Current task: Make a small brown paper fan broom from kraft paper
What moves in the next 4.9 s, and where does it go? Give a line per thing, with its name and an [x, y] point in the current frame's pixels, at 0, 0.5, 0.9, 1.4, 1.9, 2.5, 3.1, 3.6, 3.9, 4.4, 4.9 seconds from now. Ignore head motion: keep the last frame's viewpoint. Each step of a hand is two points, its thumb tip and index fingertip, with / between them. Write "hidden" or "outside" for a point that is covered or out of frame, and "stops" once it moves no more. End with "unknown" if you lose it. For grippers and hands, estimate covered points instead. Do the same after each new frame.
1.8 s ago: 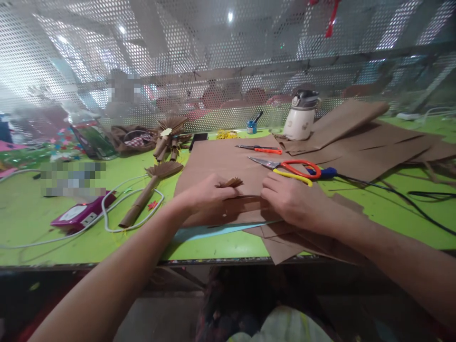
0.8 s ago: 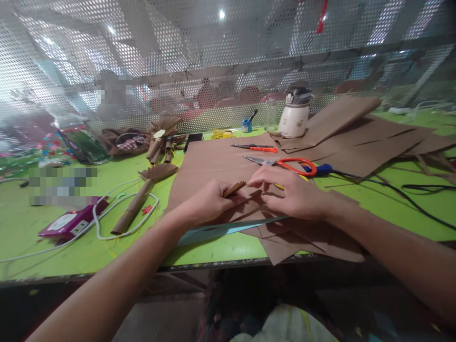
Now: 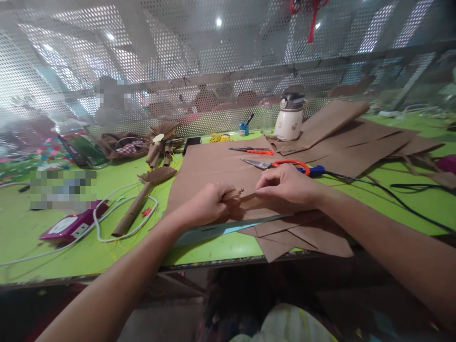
pleated brown paper fan: [231, 195] [219, 186] [232, 195] [222, 183] [232, 199] [237, 203] [236, 204] [232, 203] [225, 189] [227, 190] [232, 193]
accordion-folded kraft paper strip: [248, 197] [251, 189] [254, 195] [243, 205] [246, 207] [248, 206] [251, 206] [249, 207] [245, 199] [244, 200] [247, 199]
left hand: [237, 202]/[232, 209] [241, 200]/[233, 204] [252, 212]/[247, 221] [240, 190]/[237, 194] [238, 204]/[231, 211] [244, 205]/[234, 212] [236, 207]/[230, 212] [234, 208]/[229, 213] [239, 198]/[232, 208] [245, 205]/[244, 211] [247, 203]/[245, 211]
right hand: [259, 194]/[259, 196] [266, 180]/[255, 178] [256, 205]/[250, 202] [253, 203]/[250, 207] [252, 203]/[253, 207] [254, 203]/[260, 209] [270, 205]/[271, 210] [266, 210]/[267, 214] [262, 198]/[265, 204] [259, 198]/[247, 190] [250, 194]/[257, 200]

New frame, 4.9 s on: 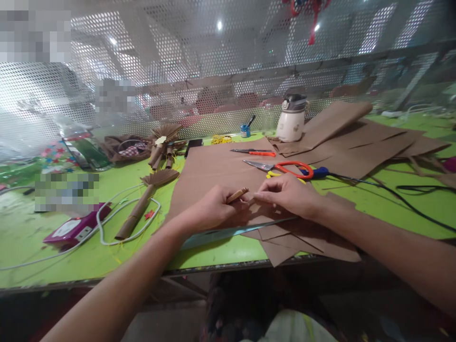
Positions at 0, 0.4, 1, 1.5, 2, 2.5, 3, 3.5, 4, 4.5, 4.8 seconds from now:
pleated brown paper fan: [235, 196] [234, 196] [225, 186] [233, 194] [238, 197] [238, 201] [239, 206] [240, 210] [240, 215] [230, 192] [227, 188]
accordion-folded kraft paper strip: [251, 201] [250, 199] [257, 191] [257, 195] [247, 206] [249, 209] [249, 207] [252, 210] [253, 209] [245, 202] [244, 195]
left hand: [251, 205]/[249, 213] [249, 208]/[241, 215] [245, 200]/[240, 204] [253, 207]/[252, 221] [249, 205]/[241, 211] [242, 207]/[235, 214] [241, 206]/[237, 213] [244, 219]/[235, 214] [240, 220]/[233, 216] [245, 201]/[238, 209] [244, 201]/[240, 211]
right hand: [254, 196]/[260, 203] [256, 190]/[261, 195] [271, 172]/[260, 173] [261, 199]/[253, 199] [249, 210]/[251, 213] [254, 205]/[256, 211] [253, 206]/[258, 210] [264, 209]/[267, 214] [268, 210]/[270, 215] [258, 202]/[260, 206] [252, 188]/[245, 186]

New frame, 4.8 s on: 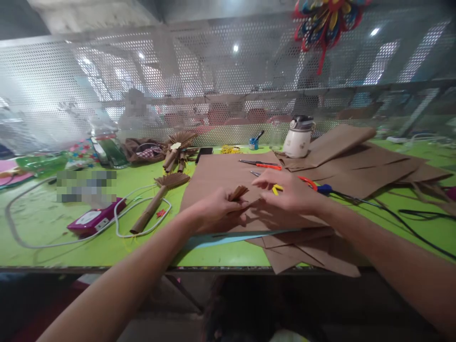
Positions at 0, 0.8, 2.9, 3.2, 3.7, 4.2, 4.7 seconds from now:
pleated brown paper fan: [237, 194] [241, 199] [243, 204] [243, 210] [244, 212] stops
accordion-folded kraft paper strip: [252, 202] [256, 205] [252, 211] [254, 214] stops
left hand: [252, 208]/[247, 217] [254, 205]/[241, 212] [253, 209]/[245, 218] [251, 215]/[244, 221] [248, 213]/[247, 218] [253, 216]/[248, 221] [252, 218]/[247, 222]
right hand: [260, 197]/[254, 194] [258, 201]/[260, 207] unknown

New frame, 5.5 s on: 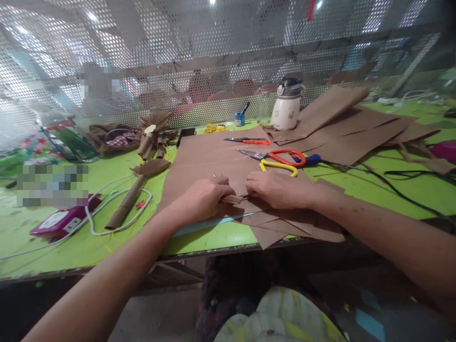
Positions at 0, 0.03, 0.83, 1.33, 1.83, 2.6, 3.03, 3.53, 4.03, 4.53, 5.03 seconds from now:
pleated brown paper fan: [230, 199] [230, 200] [229, 204] [228, 205] [215, 180] [213, 176] [220, 182] [217, 178] [213, 173] stops
accordion-folded kraft paper strip: [244, 197] [244, 197] [242, 199] [243, 199] [233, 191] [232, 180] [238, 175] stops
left hand: [236, 208]/[234, 202] [236, 208]/[234, 202] [233, 210]/[223, 202] [229, 208]/[223, 206] [233, 190]/[226, 203] [230, 187]/[229, 193] [232, 188]/[228, 191] [235, 189]/[232, 190] [237, 185]/[231, 189] [237, 184]/[230, 190] [235, 181]/[228, 191]
right hand: [253, 196]/[256, 198] [253, 196]/[256, 198] [258, 199]/[258, 204] [260, 200]/[261, 205] [256, 188]/[248, 190] [238, 176]/[238, 176] [248, 173]/[241, 164] [246, 169]/[241, 161] stops

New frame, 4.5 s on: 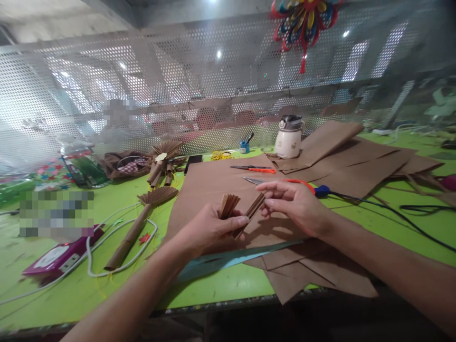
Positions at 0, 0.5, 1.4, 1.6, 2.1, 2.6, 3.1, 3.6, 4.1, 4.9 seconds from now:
pleated brown paper fan: [227, 206] [228, 206] [234, 211] [235, 213] [233, 210] [237, 212] [233, 207] [236, 209] [211, 193] [178, 186]
accordion-folded kraft paper strip: [251, 212] [251, 212] [248, 228] [249, 234] [250, 234] [252, 236] [250, 229] [254, 229] [232, 202] [205, 181]
left hand: [253, 221]/[244, 225] [250, 216]/[242, 226] [253, 221]/[248, 219] [249, 221]/[252, 222] [253, 225]/[252, 227] [258, 234]/[258, 230] [256, 224]/[252, 227] [254, 220]/[249, 234] [230, 196]/[227, 210] [202, 181]/[202, 184]
right hand: [265, 203]/[257, 191] [265, 203]/[256, 192] [257, 207]/[261, 210] [255, 209]/[256, 208] [256, 210]/[255, 206] [254, 212]/[252, 206] [254, 206]/[255, 209] [251, 207]/[257, 216] [281, 196]/[276, 191] [271, 203]/[258, 182]

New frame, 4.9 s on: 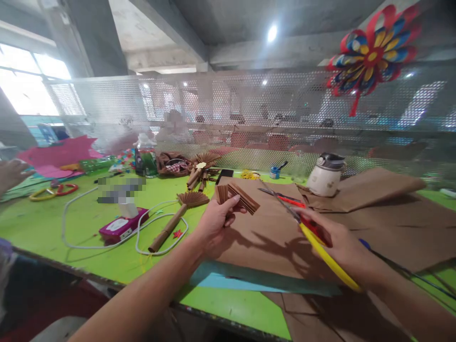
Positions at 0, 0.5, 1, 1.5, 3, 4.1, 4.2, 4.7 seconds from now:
pleated brown paper fan: [222, 196] [223, 197] [224, 196] [224, 196] [231, 201] [238, 206] stops
accordion-folded kraft paper strip: [244, 198] [243, 198] [244, 198] [245, 199] [253, 207] [263, 217] stops
large scissors with red and yellow handles: [306, 225] [295, 239] stops
left hand: [243, 197]/[240, 199] [243, 197]/[243, 200] [244, 198]/[243, 201] [243, 197]/[243, 200] [250, 205]/[252, 214] [259, 212]/[260, 222] stops
right hand: [302, 237]/[291, 212] [287, 249]/[286, 227] [287, 251]/[286, 227] [288, 252]/[285, 229] [288, 253]/[283, 232] [287, 248]/[280, 227] stops

